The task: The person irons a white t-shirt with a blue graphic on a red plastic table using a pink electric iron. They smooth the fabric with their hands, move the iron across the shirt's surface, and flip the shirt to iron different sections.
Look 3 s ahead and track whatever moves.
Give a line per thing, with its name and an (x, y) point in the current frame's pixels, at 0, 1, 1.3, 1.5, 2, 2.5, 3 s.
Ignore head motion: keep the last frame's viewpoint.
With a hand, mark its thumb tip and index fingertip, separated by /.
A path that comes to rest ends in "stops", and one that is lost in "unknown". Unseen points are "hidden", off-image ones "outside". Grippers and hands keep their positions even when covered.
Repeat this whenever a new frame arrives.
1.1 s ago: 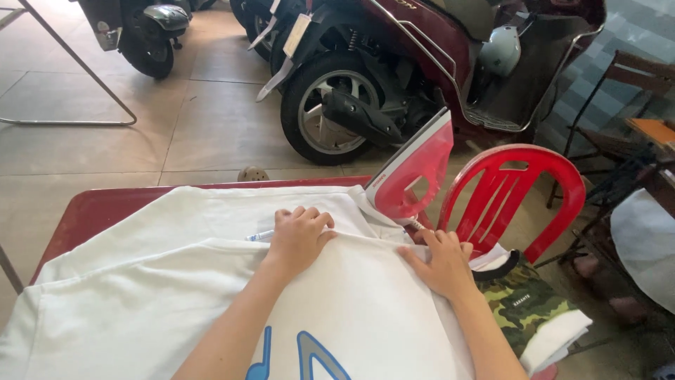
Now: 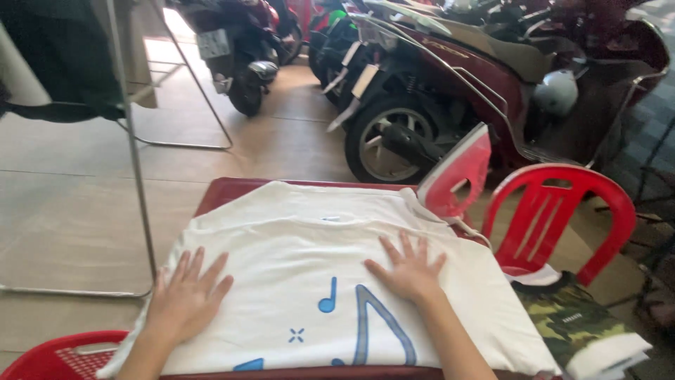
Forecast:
left hand: (230, 281)/(226, 254) (217, 236)/(195, 213) (304, 260)/(300, 235) (315, 274)/(309, 248) (345, 261)/(342, 238) (424, 310)/(420, 275) (408, 360)/(415, 317)
right hand: (365, 260)/(382, 236) (371, 263)/(383, 238) (368, 281)/(371, 257) (368, 280)/(371, 257) (389, 314)/(385, 305) (486, 289)/(471, 285) (473, 289)/(475, 269)

